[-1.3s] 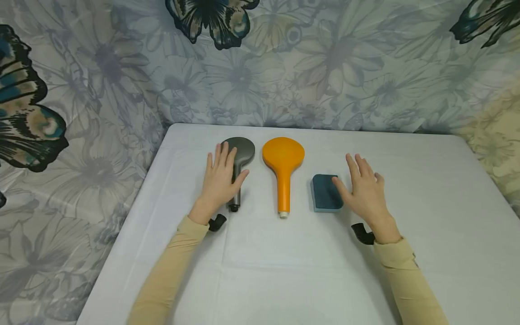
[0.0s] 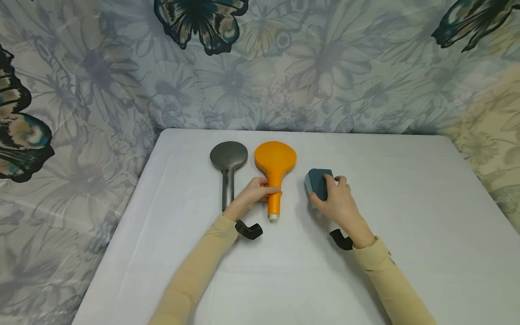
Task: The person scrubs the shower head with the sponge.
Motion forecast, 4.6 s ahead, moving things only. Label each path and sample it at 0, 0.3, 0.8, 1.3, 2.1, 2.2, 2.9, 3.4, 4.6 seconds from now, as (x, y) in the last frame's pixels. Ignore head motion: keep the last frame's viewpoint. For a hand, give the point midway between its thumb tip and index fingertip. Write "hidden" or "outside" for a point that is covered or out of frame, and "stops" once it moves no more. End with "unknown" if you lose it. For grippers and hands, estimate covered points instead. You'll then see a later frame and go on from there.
orange shower head: (275, 169) (281, 162) (291, 157) (300, 142) (292, 151) (292, 150) (288, 146) (286, 140) (284, 138)
blue sponge: (318, 184) (313, 164) (301, 118) (272, 137) (280, 119) (308, 102) (309, 104) hidden (277, 139)
left hand: (286, 188) (290, 185) (300, 182) (298, 181) (299, 179) (300, 179) (297, 175) (292, 172) (294, 172)
right hand: (327, 185) (317, 171) (305, 127) (285, 144) (289, 130) (311, 112) (309, 116) unknown

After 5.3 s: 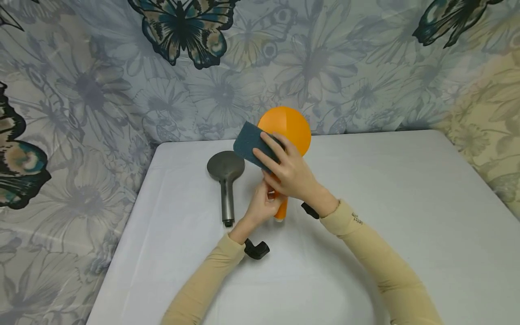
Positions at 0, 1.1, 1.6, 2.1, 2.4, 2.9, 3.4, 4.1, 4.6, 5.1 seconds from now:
orange shower head: (285, 144) (284, 152) (280, 153) (276, 141) (271, 147) (272, 151) (269, 155) (272, 150) (267, 141) (281, 145)
blue sponge: (256, 145) (307, 107) (286, 120) (295, 115) (301, 112) (296, 118) (280, 138) (298, 127) (305, 124) (317, 111)
left hand: (292, 184) (294, 183) (293, 181) (286, 177) (285, 174) (281, 174) (280, 175) (282, 177) stops
right hand: (271, 152) (307, 118) (295, 134) unknown

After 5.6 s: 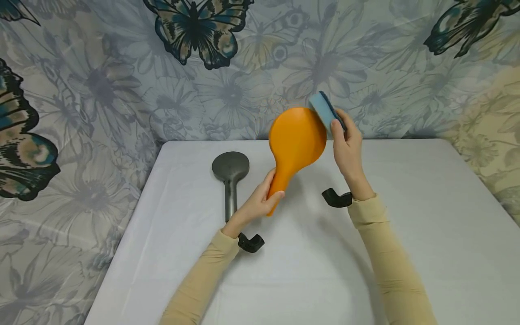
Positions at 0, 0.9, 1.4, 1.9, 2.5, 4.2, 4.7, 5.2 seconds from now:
orange shower head: (292, 152) (299, 155) (296, 153) (299, 156) (298, 161) (301, 149) (298, 151) (281, 147)
blue sponge: (327, 112) (322, 115) (330, 118) (337, 127) (330, 123) (285, 156) (338, 117) (320, 132)
right hand: (339, 115) (336, 118) (344, 120) (351, 123) (334, 128) (294, 164) (344, 122) (325, 142)

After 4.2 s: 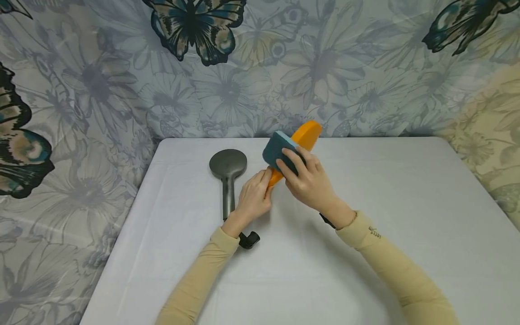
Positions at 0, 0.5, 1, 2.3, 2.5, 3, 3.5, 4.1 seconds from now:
orange shower head: (299, 147) (296, 149) (279, 144) (287, 159) (288, 157) (284, 156) (280, 154) (289, 159)
blue sponge: (283, 153) (336, 114) (318, 129) (294, 133) (311, 122) (310, 126) (308, 129) (311, 117)
left hand: (281, 177) (283, 174) (286, 174) (293, 180) (293, 180) (291, 180) (288, 180) (292, 183)
right hand: (292, 161) (343, 119) (323, 140) (302, 143) (312, 133) (314, 136) (312, 139) (311, 126)

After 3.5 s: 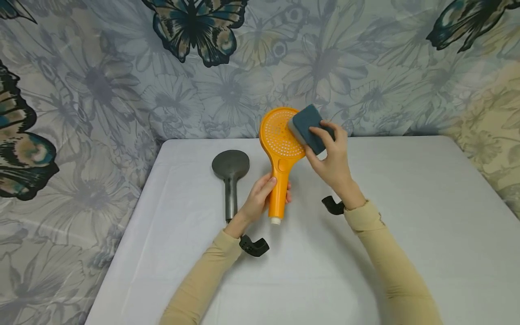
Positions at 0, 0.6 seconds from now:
blue sponge: (310, 129) (313, 117)
right hand: (314, 139) (313, 126)

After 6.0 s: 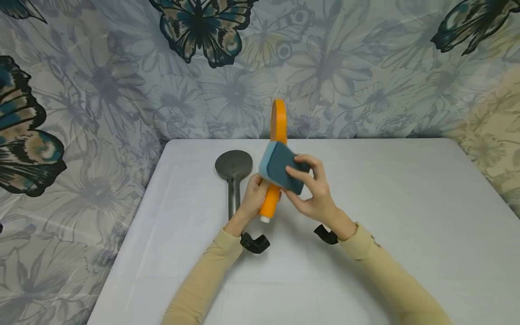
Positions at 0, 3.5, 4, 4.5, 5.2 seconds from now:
orange shower head: (279, 144) (274, 155) (272, 146) (264, 148) (267, 150)
blue sponge: (283, 167) (286, 147) (274, 176) (269, 204) (274, 187)
left hand: (286, 174) (283, 175) (279, 173) (273, 164) unknown
right hand: (291, 181) (290, 163) (284, 189) (279, 210) (285, 198)

